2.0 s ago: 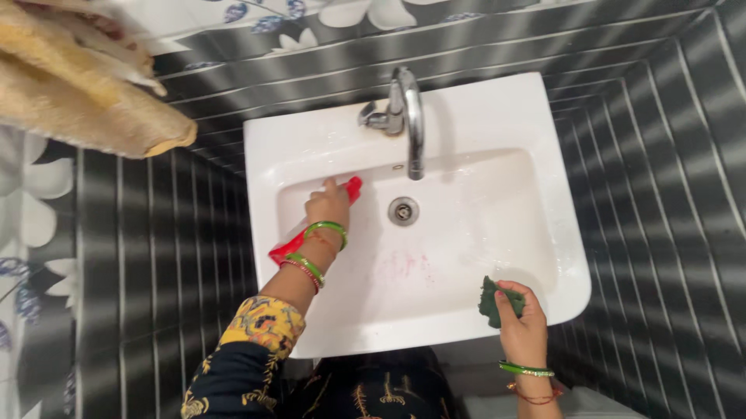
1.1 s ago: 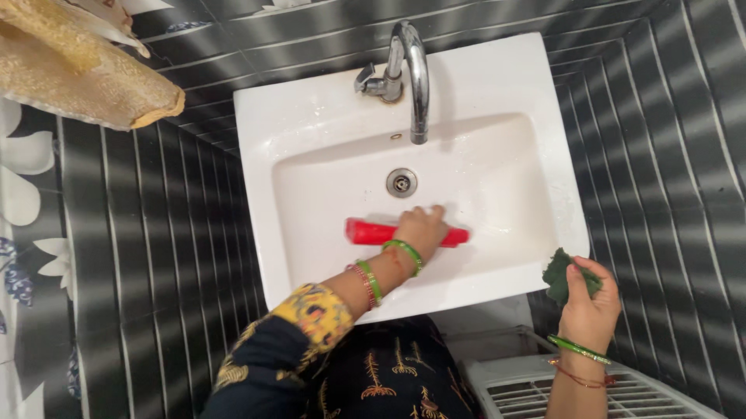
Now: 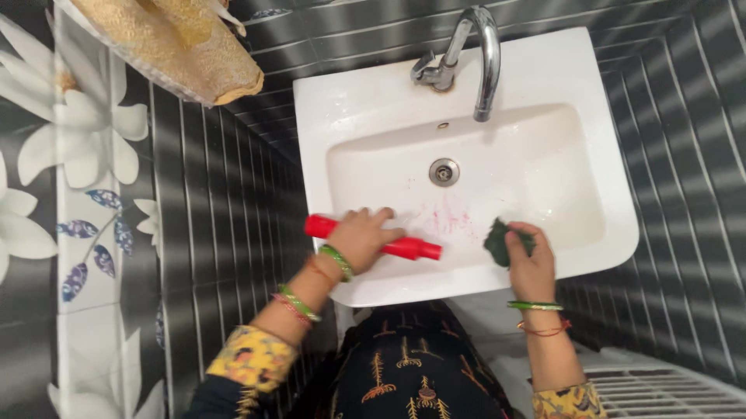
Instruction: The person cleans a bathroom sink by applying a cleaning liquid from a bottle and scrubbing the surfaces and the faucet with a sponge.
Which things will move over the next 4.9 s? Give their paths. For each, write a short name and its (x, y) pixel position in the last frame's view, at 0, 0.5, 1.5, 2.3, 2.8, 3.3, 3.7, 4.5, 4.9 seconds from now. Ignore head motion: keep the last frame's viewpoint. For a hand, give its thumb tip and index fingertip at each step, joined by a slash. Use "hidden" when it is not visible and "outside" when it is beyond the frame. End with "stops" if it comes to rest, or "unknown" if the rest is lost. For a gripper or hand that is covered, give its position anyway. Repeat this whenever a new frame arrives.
red cleaner bottle: (373, 237) (457, 215) (424, 256) (379, 221) (375, 216) (380, 216) (390, 213) (384, 214) (357, 224)
green scrub pad: (505, 242) (614, 277) (429, 223) (427, 209) (413, 209) (421, 206) (436, 197) (424, 200) (384, 220)
white bottle cap: hidden hidden (391, 227) (401, 207) (390, 209) (396, 208) (416, 200) (400, 201) (371, 220)
left hand: (384, 246)/(402, 237) (485, 230)/(486, 228) (417, 277)/(420, 237) (384, 241)/(371, 210) (382, 235)/(368, 205) (388, 236)/(375, 207) (397, 229)/(384, 201) (392, 230)/(377, 203) (370, 239)/(358, 209)
right hand: (509, 234)/(510, 227) (626, 272)/(633, 266) (412, 234)/(398, 220) (409, 218)/(399, 190) (392, 220)/(385, 200) (396, 222)/(385, 192) (409, 215)/(419, 186) (399, 221)/(400, 180) (364, 233)/(366, 207)

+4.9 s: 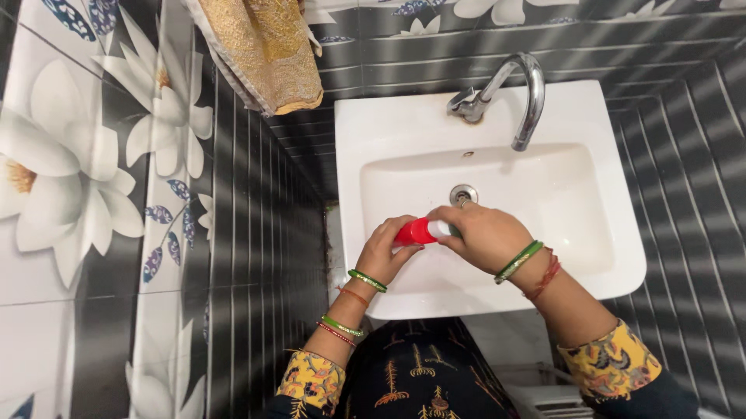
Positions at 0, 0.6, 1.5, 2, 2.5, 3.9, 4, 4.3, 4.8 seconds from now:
red cleaner bottle: (411, 233) (411, 234) (318, 175) (325, 161) (368, 151) (363, 159) (358, 159) (344, 162) (305, 169)
green scrub pad: (452, 230) (451, 238) (440, 127) (439, 135) (464, 132) (423, 104) (434, 107) (373, 114) (365, 122)
white bottle cap: (438, 229) (436, 231) (301, 182) (310, 183) (351, 165) (347, 174) (339, 174) (329, 179) (286, 188)
left hand: (422, 248)/(413, 219) (414, 245)/(410, 218) (329, 190)/(300, 179) (340, 173)/(304, 161) (382, 163)/(347, 151) (376, 174)/(349, 164) (371, 172)/(343, 165) (355, 177)/(325, 171) (318, 183)/(290, 182)
right hand: (434, 241)/(432, 217) (431, 239)/(441, 221) (424, 148)/(433, 122) (400, 165)/(424, 135) (435, 146)/(457, 126) (406, 132)/(417, 102) (410, 132)/(426, 103) (365, 139)/(373, 112) (348, 156)/(352, 120)

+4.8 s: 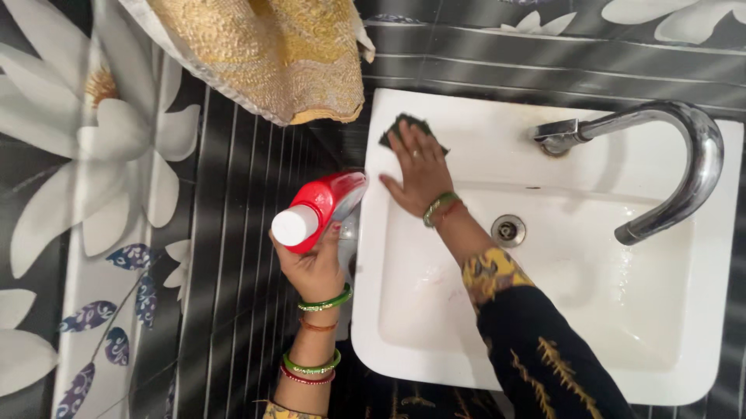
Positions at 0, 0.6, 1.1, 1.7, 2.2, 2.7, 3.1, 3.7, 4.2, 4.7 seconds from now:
red cleaner bottle: (323, 204) (316, 205) (323, 203) (313, 216) (325, 211) (316, 217) (330, 214) (365, 161) (391, 94) (414, 89)
green scrub pad: (409, 136) (435, 145) (456, 118) (387, 106) (378, 131) (377, 203) (371, 156) (416, 119) (419, 124) (485, 173)
white bottle cap: (294, 226) (280, 235) (288, 230) (283, 242) (298, 232) (292, 241) (322, 251) (352, 188) (389, 99) (424, 55)
left hand: (336, 225)/(301, 218) (328, 227)/(289, 213) (333, 224)/(294, 212) (322, 234)/(284, 223) (335, 230)/(295, 215) (326, 241)/(284, 223) (335, 242)/(302, 223) (361, 189)/(333, 156) (396, 123)/(366, 80) (425, 112)/(394, 74)
right hand: (379, 175)/(393, 130) (416, 182)/(419, 149) (423, 151)/(441, 114) (365, 140)/(375, 107) (375, 174)/(367, 134) (360, 246)/(369, 200) (350, 201)/(355, 157) (393, 144)/(393, 115) (394, 155)/(394, 124) (445, 191)/(476, 159)

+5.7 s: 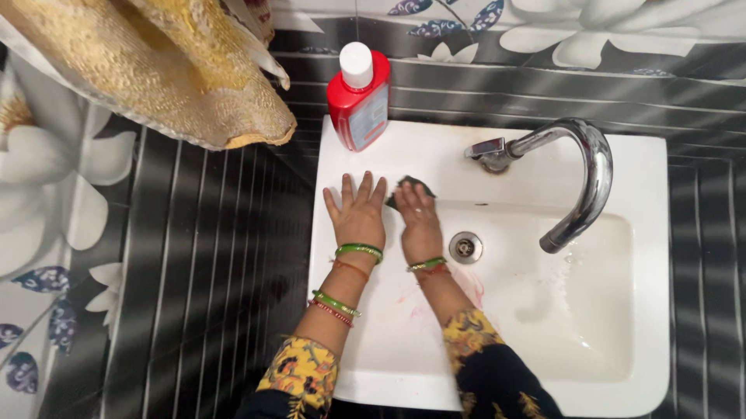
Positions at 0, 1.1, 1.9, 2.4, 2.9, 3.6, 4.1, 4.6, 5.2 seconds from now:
green scrub pad: (409, 194) (453, 164) (505, 178) (533, 180) (484, 124) (526, 178) (549, 186) (584, 181) (578, 140)
left hand: (373, 205)/(382, 178) (380, 209)/(381, 182) (377, 206)/(388, 177) (422, 195)/(417, 163) (463, 174)/(467, 148) (459, 176)/(464, 150) (469, 195)/(466, 150) (471, 197)/(467, 154) (468, 196)/(476, 160)
right hand: (415, 220)/(399, 193) (432, 186)/(452, 157) (481, 203)/(493, 168) (529, 197)/(543, 168) (507, 131)/(487, 126) (529, 199)/(534, 173) (563, 192)/(561, 175) (573, 188)/(570, 177) (581, 148)/(574, 131)

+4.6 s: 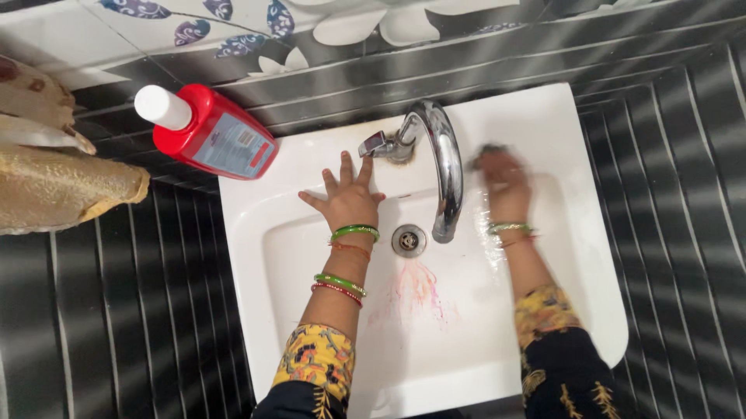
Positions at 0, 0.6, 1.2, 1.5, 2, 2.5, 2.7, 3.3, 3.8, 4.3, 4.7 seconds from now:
green scrub pad: (493, 159) (476, 119) (469, 127) (471, 117) (518, 100) (533, 107) (477, 147) (425, 177) (557, 150) (577, 207) (571, 169)
left hand: (382, 200)/(367, 157) (381, 200)/(379, 161) (382, 197)/(382, 160) (376, 189)/(381, 158) (381, 195)/(381, 158) (384, 195)/(384, 156) (384, 196)/(383, 158) (381, 196)/(380, 155) (378, 196)/(377, 160) (509, 226)/(517, 179) (499, 195)/(501, 144)
right hand: (484, 168)/(479, 158) (481, 126)/(470, 110) (475, 130)/(465, 117) (454, 129)/(451, 119) (530, 113)/(507, 94) (543, 128)/(522, 105) (457, 168)/(457, 144) (454, 183)/(437, 176) (548, 168)/(547, 152) (567, 217)/(576, 214) (563, 173)/(585, 158)

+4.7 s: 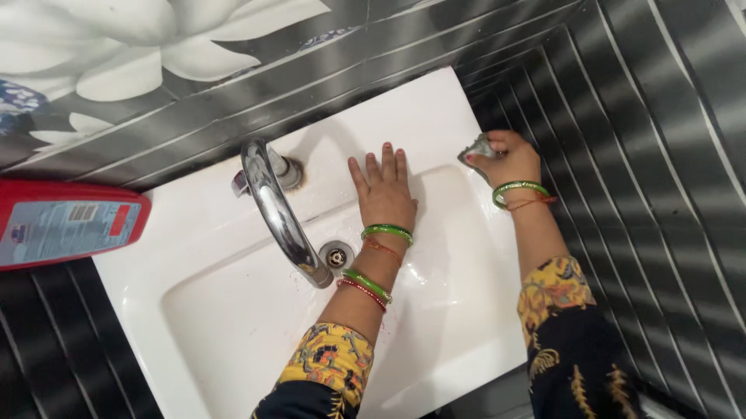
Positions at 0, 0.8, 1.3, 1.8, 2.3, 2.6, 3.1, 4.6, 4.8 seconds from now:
green scrub pad: (478, 152) (452, 84) (487, 162) (524, 246) (539, 289) (531, 274) (418, 395) (335, 404) outside
left hand: (413, 200)/(398, 148) (406, 182)/(393, 133) (395, 181)/(390, 132) (447, 251)/(444, 189) (465, 377)/(460, 311) (455, 380)/(435, 311) (378, 405)/(341, 351) outside outside
right hand: (470, 159)/(489, 138) (443, 74)/(453, 73) (476, 140)/(466, 153) (515, 253)/(533, 221) (530, 295)/(550, 265) (528, 284)/(541, 249) (433, 413)/(417, 388) (343, 410)/(334, 403) outside

